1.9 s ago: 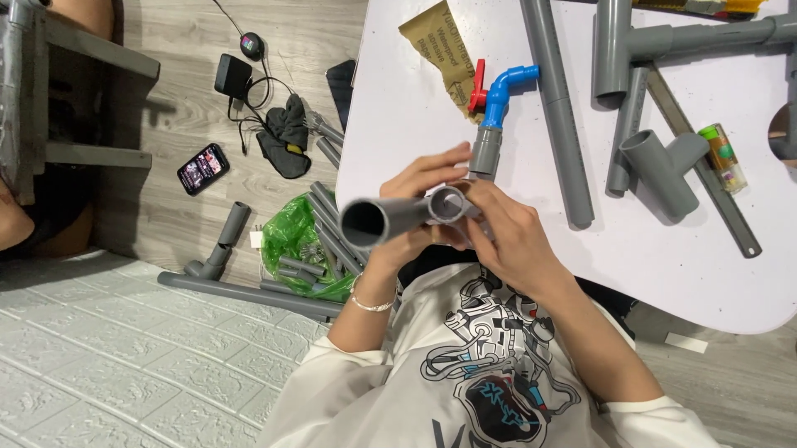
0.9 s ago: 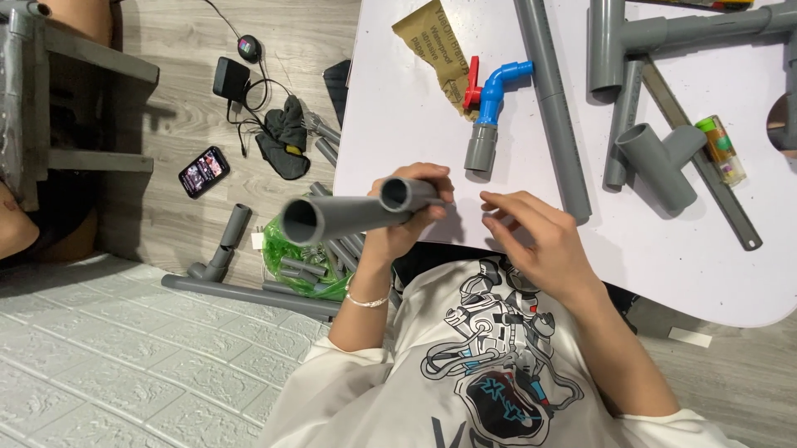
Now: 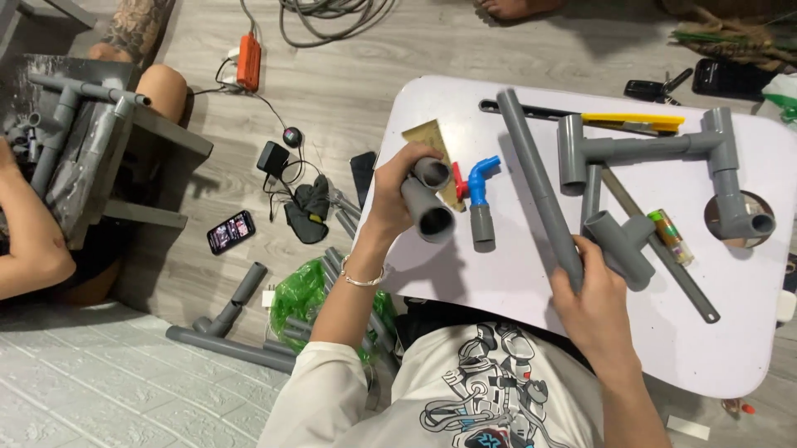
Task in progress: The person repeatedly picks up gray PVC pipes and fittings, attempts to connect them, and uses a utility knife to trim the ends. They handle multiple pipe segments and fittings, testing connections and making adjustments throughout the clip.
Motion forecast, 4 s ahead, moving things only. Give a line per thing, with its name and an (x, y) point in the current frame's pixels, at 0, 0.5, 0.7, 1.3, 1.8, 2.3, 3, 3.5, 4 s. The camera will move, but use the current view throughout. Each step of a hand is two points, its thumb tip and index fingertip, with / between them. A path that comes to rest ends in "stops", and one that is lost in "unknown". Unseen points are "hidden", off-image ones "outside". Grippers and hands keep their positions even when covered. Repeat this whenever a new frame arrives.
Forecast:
pair of gray PVC pipes, one long and one short: (425, 194) (414, 179) (413, 185) (408, 170) (398, 154) (389, 147) (404, 149) (414, 147) (420, 143)
long gray PVC pipe: (542, 189) (552, 187) (478, 215) (526, 261) (733, 177) (504, 221) (603, 206) (500, 223) (784, 203)
left hand: (447, 186)/(439, 160) (442, 172)/(431, 150) (434, 172)/(430, 146) (437, 169)/(429, 143) (430, 159)/(423, 142) (423, 156)/(417, 139) (432, 163)/(424, 149) (437, 163)/(434, 139) (441, 163)/(437, 141)
right hand: (561, 277)/(575, 242) (569, 318)/(605, 274) (545, 320)/(561, 273) (568, 329)/(590, 292) (662, 339)/(635, 330) (571, 332)/(588, 295) (615, 335)/(644, 292) (563, 327)/(569, 295) (647, 327)/(716, 289)

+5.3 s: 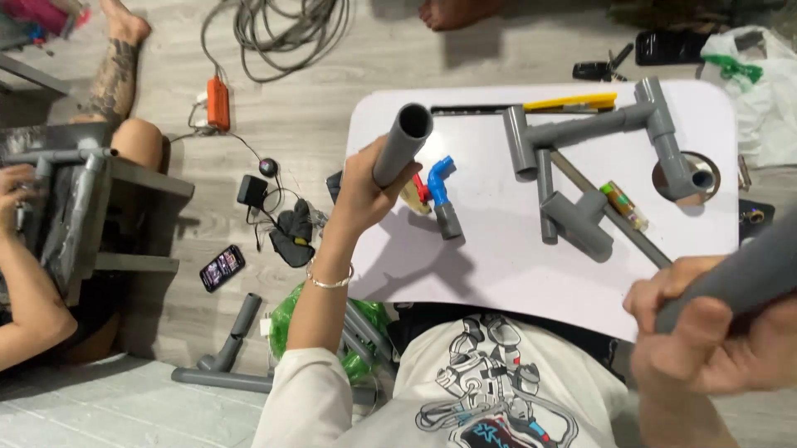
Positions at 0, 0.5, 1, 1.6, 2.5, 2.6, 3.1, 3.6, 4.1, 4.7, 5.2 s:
pair of gray PVC pipes, one long and one short: (401, 147) (416, 154) (418, 168) (411, 159) (340, 151) (341, 155) (335, 156) (322, 187) (314, 179) (322, 181) (343, 181)
long gray PVC pipe: (753, 274) (496, 134) (620, 216) (682, 208) (523, 198) (512, 201) (495, 196) (498, 197) (487, 195) stops
left hand: (419, 174)/(415, 154) (427, 183)/(426, 159) (417, 192)/(423, 155) (422, 178)/(421, 148) (309, 123)/(336, 105) (304, 124)/(327, 107) (297, 131)/(320, 111) (271, 156)/(298, 128) (279, 185)/(306, 153) (373, 208)/(391, 157) (423, 208)/(442, 171)
right hand: (638, 309)/(674, 285) (558, 281)/(576, 222) (611, 279)/(625, 240) (637, 289)/(670, 240) (554, 283)/(570, 234) (544, 282)/(554, 236) (526, 270)/(528, 229) (516, 278)/(528, 239) (445, 340)/(457, 251) (454, 275)/(445, 239) (446, 257)/(447, 217)

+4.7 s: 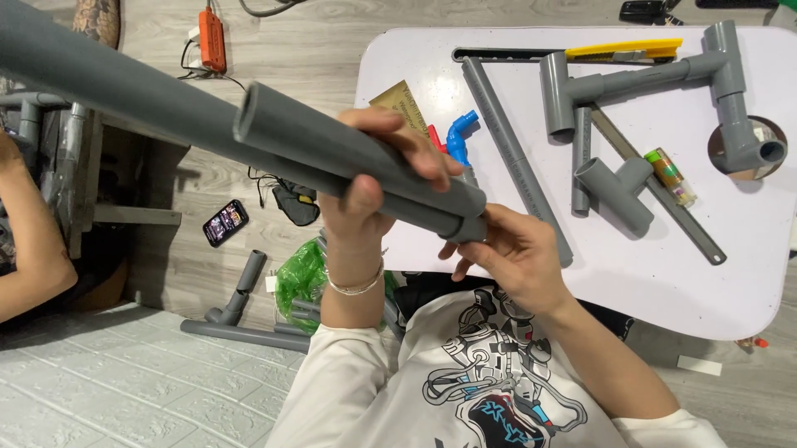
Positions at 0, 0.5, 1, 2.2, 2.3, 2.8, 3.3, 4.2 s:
pair of gray PVC pipes, one long and one short: (311, 147) (337, 146) (362, 112) (418, 100) (407, 102) (438, 96) (430, 105) (388, 104)
long gray PVC pipe: (516, 162) (516, 162) (505, 176) hidden hidden hidden hidden outside
left hand: (374, 184)/(396, 119) (435, 183)/(458, 135) (431, 138)/(435, 100) (461, 130)/(470, 61) (453, 131)/(466, 52) (460, 100)/(483, 46) (473, 131)/(488, 98) (425, 147)/(415, 122)
right hand: (465, 251)/(456, 211) (455, 229)/(457, 185) (524, 250)/(548, 207) (479, 187)/(485, 156) (477, 187)/(483, 155) (484, 189)/(456, 156) (492, 202)/(479, 149) (730, 278)/outside

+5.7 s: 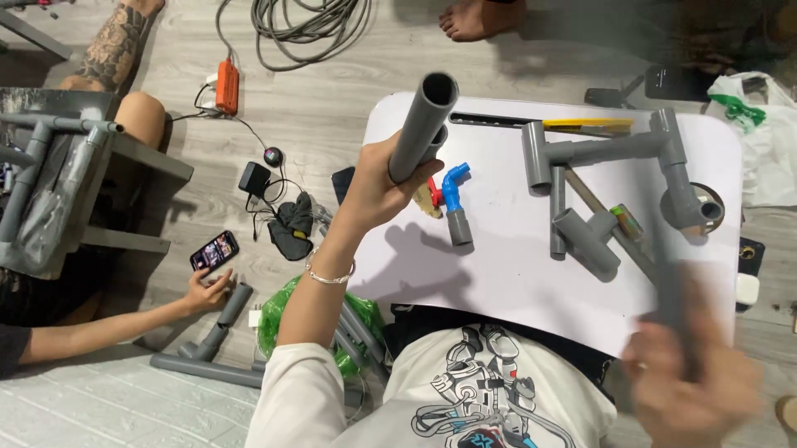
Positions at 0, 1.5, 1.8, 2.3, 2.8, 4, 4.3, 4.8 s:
pair of gray PVC pipes, one long and one short: (421, 131) (446, 142) (442, 134) (439, 135) (448, 130) (464, 144) (467, 140) (377, 125)
long gray PVC pipe: (666, 212) (522, 188) (630, 175) (787, 324) (538, 176) (525, 180) (532, 175) (701, 162)
left hand: (441, 166)/(437, 145) (457, 177)/(450, 162) (456, 174)/(458, 148) (454, 174)/(457, 148) (459, 173)/(460, 155) (467, 181)/(463, 165) (470, 183)/(469, 166) (397, 115)/(408, 108)
right hand: (648, 328)/(668, 280) (586, 310)/(609, 250) (645, 309)/(703, 252) (760, 395)/(769, 318) (599, 313)/(628, 253) (581, 307)/(598, 250) (588, 295)/(607, 233) (662, 258)/(715, 204)

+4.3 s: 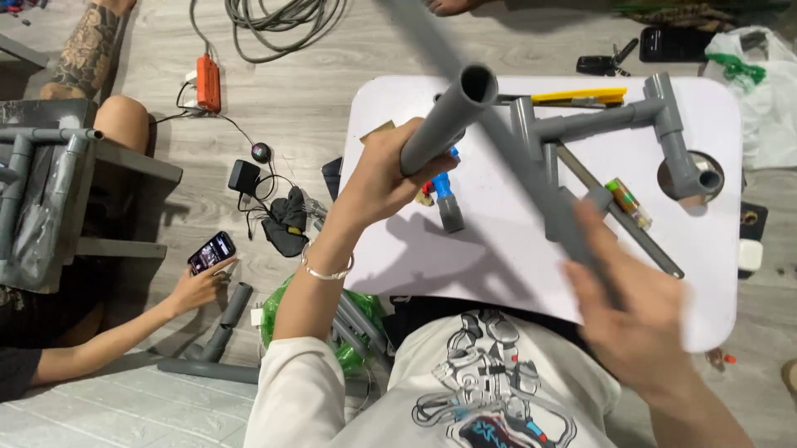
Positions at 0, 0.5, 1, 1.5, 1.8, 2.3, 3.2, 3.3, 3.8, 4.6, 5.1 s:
pair of gray PVC pipes, one long and one short: (446, 122) (349, 113) (341, 114) (379, 144) (402, 167) (391, 170) (433, 161) (433, 165) (437, 161) (436, 151) (458, 151)
long gray PVC pipe: (513, 156) (690, 130) (497, 162) (467, 160) stops
left hand: (453, 167)/(449, 149) (368, 101)/(380, 92) (293, 73)/(318, 54) (345, 115)/(378, 88) (394, 153)/(437, 146) (418, 174)/(437, 146) (402, 165)/(394, 111) (403, 164)/(393, 114) (364, 178)/(465, 106) (458, 166)/(454, 127) (467, 184)/(461, 134)
right hand: (583, 274)/(600, 209) (658, 232)/(713, 171) (522, 250)/(531, 203) (502, 265)/(468, 245) (436, 296)/(452, 298) (438, 294)/(451, 298) (444, 273)/(468, 234) (444, 265)/(468, 236) (489, 274)/(470, 253) (483, 242)/(485, 219) (477, 253)/(475, 216)

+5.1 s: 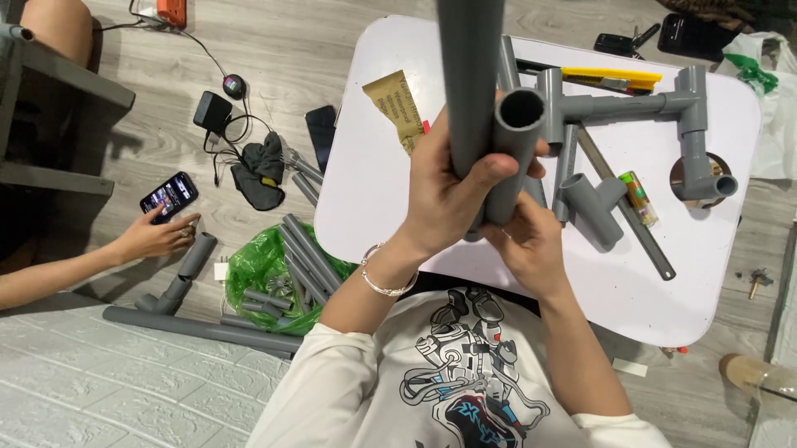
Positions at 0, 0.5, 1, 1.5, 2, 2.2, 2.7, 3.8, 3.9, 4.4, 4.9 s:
pair of gray PVC pipes, one long and one short: (488, 124) (491, 153) (485, 134) (451, 136) (380, 123) (381, 125) (374, 116) (372, 122) (375, 116) (401, 76) (400, 84)
long gray PVC pipe: (528, 168) (528, 168) (528, 168) (528, 168) (551, 148) (539, 150) (544, 149) (565, 138) (592, 128) (667, 166) (709, 156)
left hand: (515, 170)/(513, 107) (552, 237)/(549, 181) (547, 222)/(538, 177) (517, 184)/(509, 159) (445, 136)/(436, 121) (444, 129)/(434, 119) (423, 123)/(412, 112) (429, 133)/(422, 128) (428, 133)/(414, 120) (440, 100)/(429, 95) (437, 101)/(422, 91)
right hand: (479, 237)/(484, 197) (474, 226)/(480, 205) (469, 228)/(472, 213) (467, 218)/(473, 184) (524, 214)/(554, 181) (518, 218)/(548, 186) (525, 201)/(558, 166) (556, 223)/(571, 192) (572, 232)/(593, 190) (568, 290)/(607, 236) (588, 298)/(640, 247)

